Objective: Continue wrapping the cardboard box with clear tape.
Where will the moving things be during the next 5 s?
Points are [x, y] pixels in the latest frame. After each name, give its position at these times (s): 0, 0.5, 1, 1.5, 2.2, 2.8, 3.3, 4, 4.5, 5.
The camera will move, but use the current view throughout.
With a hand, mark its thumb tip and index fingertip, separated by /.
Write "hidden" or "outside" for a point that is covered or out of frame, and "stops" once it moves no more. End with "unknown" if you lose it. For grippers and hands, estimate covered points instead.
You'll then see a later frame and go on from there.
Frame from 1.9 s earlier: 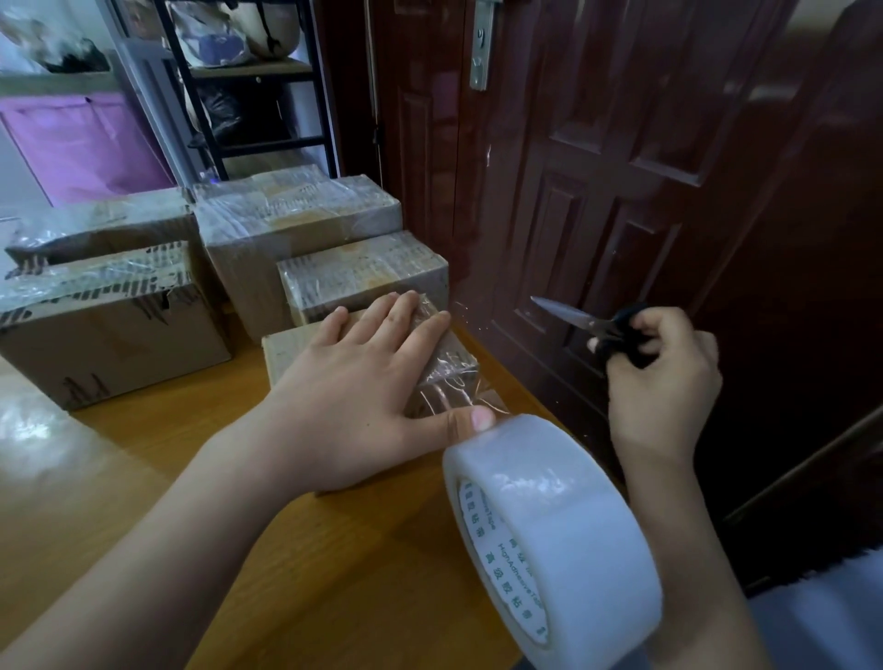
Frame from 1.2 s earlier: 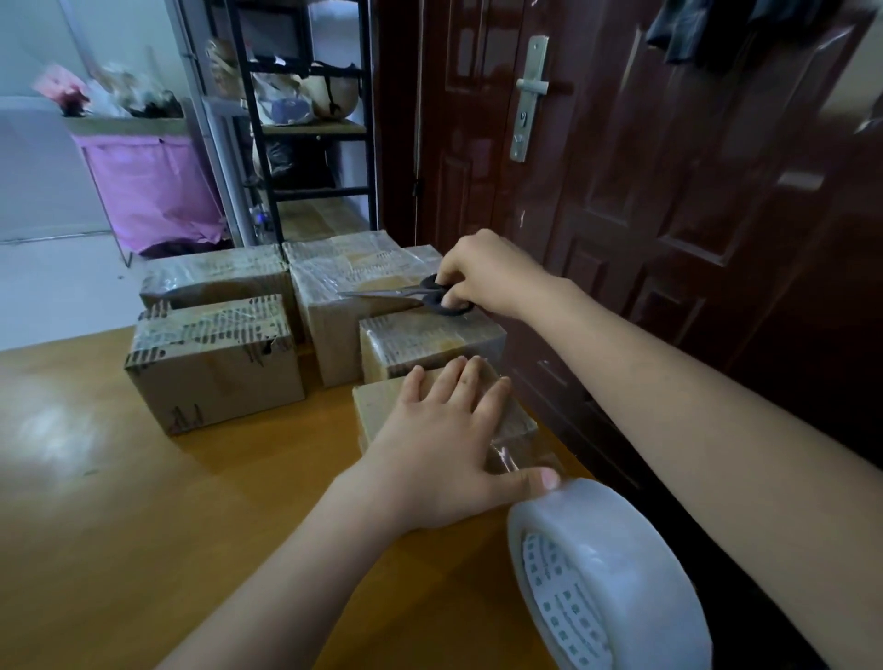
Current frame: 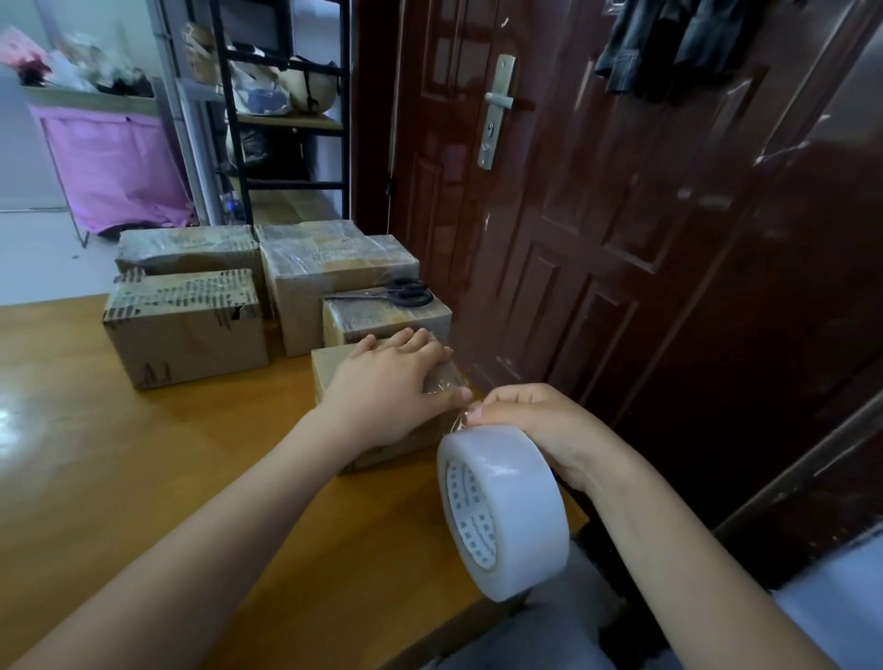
roll of clear tape: [502, 511] [512, 529] [513, 534] [526, 561] [526, 562] [528, 564] [634, 573] [718, 525] [723, 551] [737, 459]
small taped cardboard box: [388, 402] [388, 402] [388, 402] [402, 421] [401, 427] [422, 445] [457, 512] [454, 509] [501, 595] [501, 595]
left hand: [471, 384]/[453, 338] [450, 352]/[444, 326] [353, 395]/[311, 335] [401, 516]/[386, 396] [406, 521]/[415, 407] [450, 489]/[376, 401] [467, 558]/[439, 473] [526, 455]/[466, 418] [810, 457]/[677, 429] [637, 315]/[610, 351]
right hand: [457, 420]/[476, 434] [490, 422]/[481, 444] [498, 420]/[489, 446] [527, 443]/[514, 469] [528, 445]/[519, 476] [536, 450]/[521, 477] [638, 468]/[623, 488] [704, 396]/[708, 435] [679, 381]/[702, 435] [824, 316]/[769, 252]

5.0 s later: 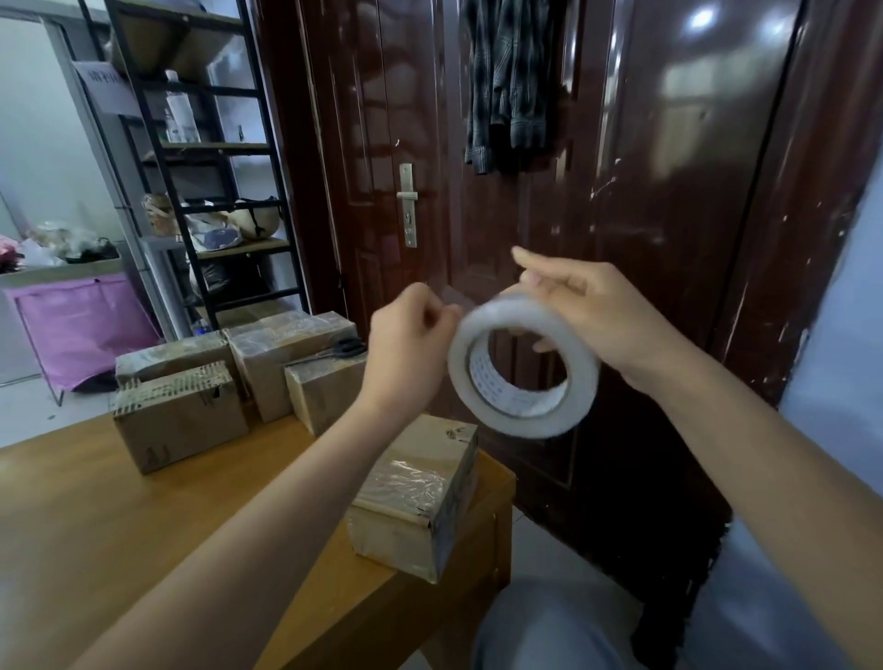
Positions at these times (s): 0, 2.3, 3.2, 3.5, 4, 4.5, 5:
roll of clear tape: [523, 366] [536, 508] [387, 370] [408, 381] [595, 460] [558, 460] [524, 403]
small taped cardboard box: [414, 495] [414, 495] [355, 472] [356, 471] [364, 440] [372, 464] [395, 453]
left hand: [451, 303]/[442, 327] [380, 392]/[374, 400] [396, 418]/[369, 418] [392, 448]/[359, 386] [376, 409]/[363, 399] [364, 411]/[385, 388] [406, 408]/[398, 424]
right hand: [516, 274]/[501, 252] [471, 457]/[512, 458] [410, 345]/[384, 357] [434, 352]/[414, 399] [556, 392]/[604, 444] [508, 412]/[568, 421] [487, 346]/[524, 381]

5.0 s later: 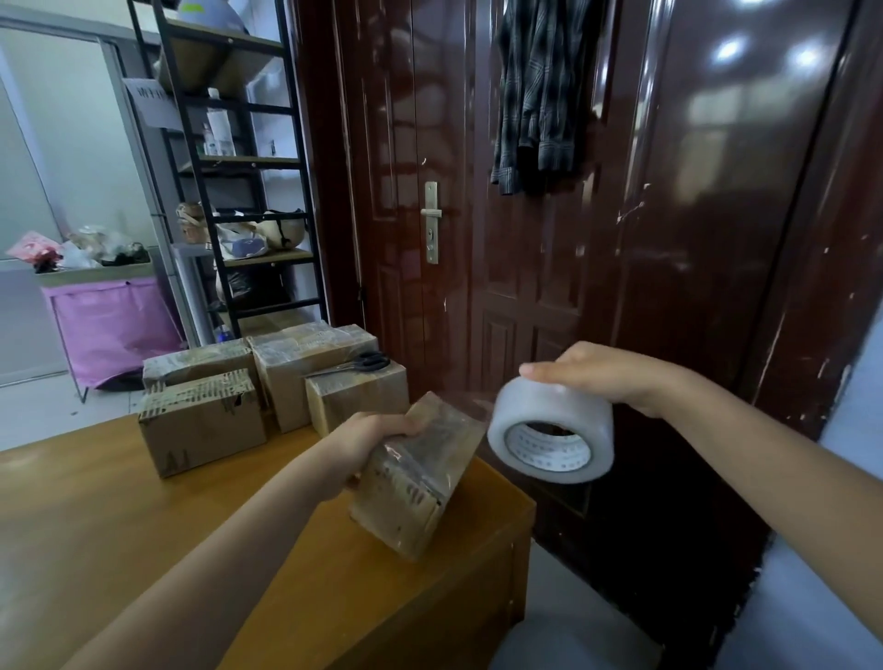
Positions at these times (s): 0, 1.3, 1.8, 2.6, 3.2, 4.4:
roll of clear tape: [550, 430] [409, 374] [493, 448] [614, 581] [578, 559] [521, 472]
small taped cardboard box: [417, 474] [407, 478] [403, 467] [401, 451] [399, 476] [409, 480]
left hand: [428, 428]/[418, 444] [421, 446]/[395, 438] [422, 458]/[380, 422] [411, 410]/[377, 432] [431, 432]/[400, 436] [439, 448]/[404, 431]
right hand: [514, 369]/[551, 406] [425, 366]/[412, 378] [491, 415]/[496, 452] [540, 505]/[591, 540] [525, 494]/[591, 506] [509, 416]/[513, 452]

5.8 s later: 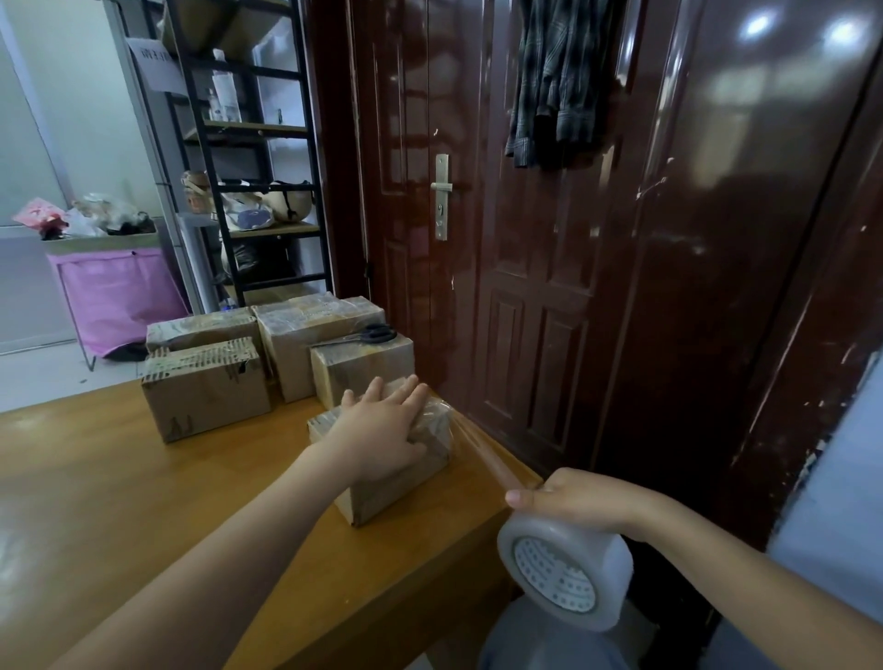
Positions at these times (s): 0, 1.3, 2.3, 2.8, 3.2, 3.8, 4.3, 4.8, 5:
roll of clear tape: [564, 568] [564, 548] [488, 455] [486, 460] [580, 585] [536, 524] [518, 455] [471, 416] [475, 414]
left hand: [425, 438]/[428, 374] [439, 437]/[429, 370] [382, 384]/[395, 383] [414, 430]/[390, 384] [409, 421]/[403, 395] [366, 403]/[390, 400] [412, 435]/[399, 424] [431, 438]/[395, 384] [413, 442]/[398, 360]
right hand: [495, 496]/[559, 515] [500, 453]/[529, 508] [470, 413]/[500, 432] [508, 460]/[489, 454] [508, 503]/[560, 534] [501, 470]/[549, 506] [519, 412]/[511, 434] [479, 357]/[471, 396] [506, 397]/[484, 405]

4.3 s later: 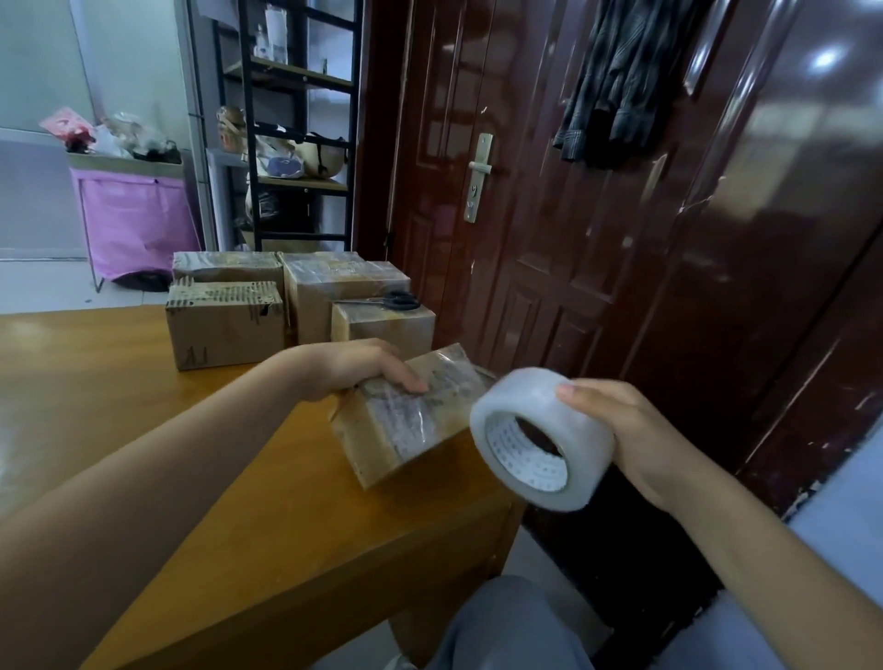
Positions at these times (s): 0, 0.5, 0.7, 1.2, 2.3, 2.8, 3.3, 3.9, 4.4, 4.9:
roll of clear tape: [541, 438] [497, 393] [499, 392] [583, 577] [556, 506] [553, 540] [530, 534] [531, 427] [523, 551] [524, 555]
small taped cardboard box: [407, 414] [395, 421] [398, 425] [401, 418] [390, 432] [396, 421] [388, 419] [389, 427] stops
left hand: [430, 403]/[416, 391] [449, 409]/[417, 352] [427, 411]/[424, 329] [429, 401]/[419, 336] [419, 433]/[408, 363] [411, 404]/[408, 377] [389, 371]/[420, 347] [386, 371]/[415, 343] [391, 369]/[426, 359] [414, 435]/[427, 352]
right hand: [555, 395]/[533, 418] [517, 337]/[498, 374] [534, 381]/[509, 386] [524, 501]/[588, 536] [544, 459]/[563, 490] [506, 457]/[574, 487] [501, 443]/[538, 492] [506, 319]/[541, 384] [485, 465]/[507, 511] [541, 599]/[507, 521]

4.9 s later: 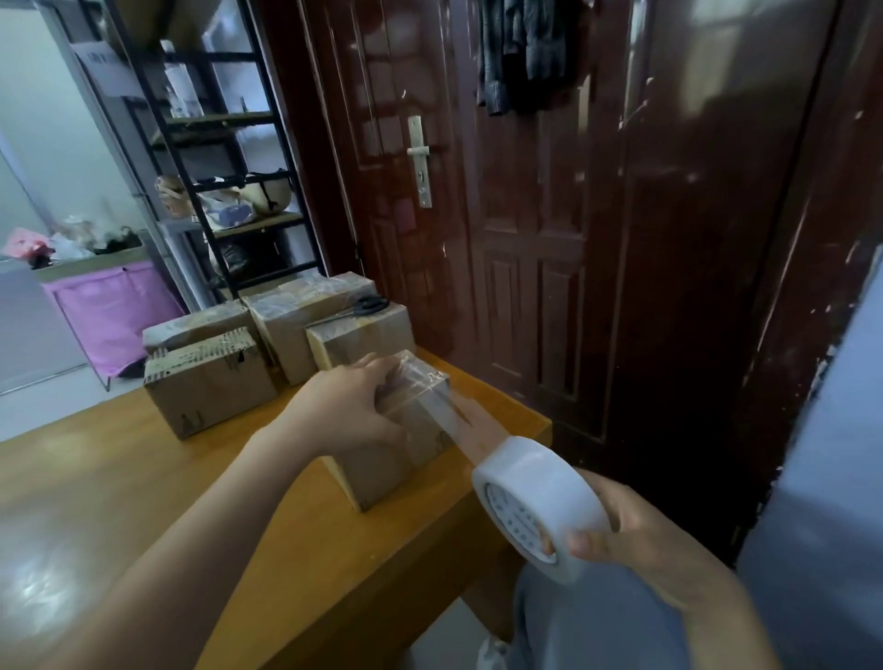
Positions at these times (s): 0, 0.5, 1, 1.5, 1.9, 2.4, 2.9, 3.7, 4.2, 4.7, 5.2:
roll of clear tape: [541, 510] [509, 385] [442, 317] [406, 260] [412, 260] [426, 265] [470, 353] [522, 473] [552, 582] [575, 484] [554, 460]
small taped cardboard box: [388, 430] [374, 399] [386, 426] [411, 420] [423, 410] [422, 414] [413, 419] [427, 417] [429, 420] [426, 405] [415, 413]
left hand: [410, 429]/[401, 345] [392, 385]/[384, 362] [366, 374]/[389, 346] [431, 374]/[387, 354] [455, 380]/[409, 360] [449, 371]/[408, 365] [440, 367]/[403, 366] [424, 361]/[447, 362] [439, 431]/[447, 354] [427, 383]/[428, 357] [400, 367]/[428, 347]
right hand: [559, 547]/[522, 482] [555, 363]/[496, 354] [441, 271]/[426, 299] [400, 204]/[389, 231] [398, 210]/[411, 237] [415, 209]/[406, 233] [470, 300]/[457, 343] [497, 429]/[490, 457] [498, 513]/[506, 526] [526, 414]/[549, 452] [528, 408]/[531, 438]

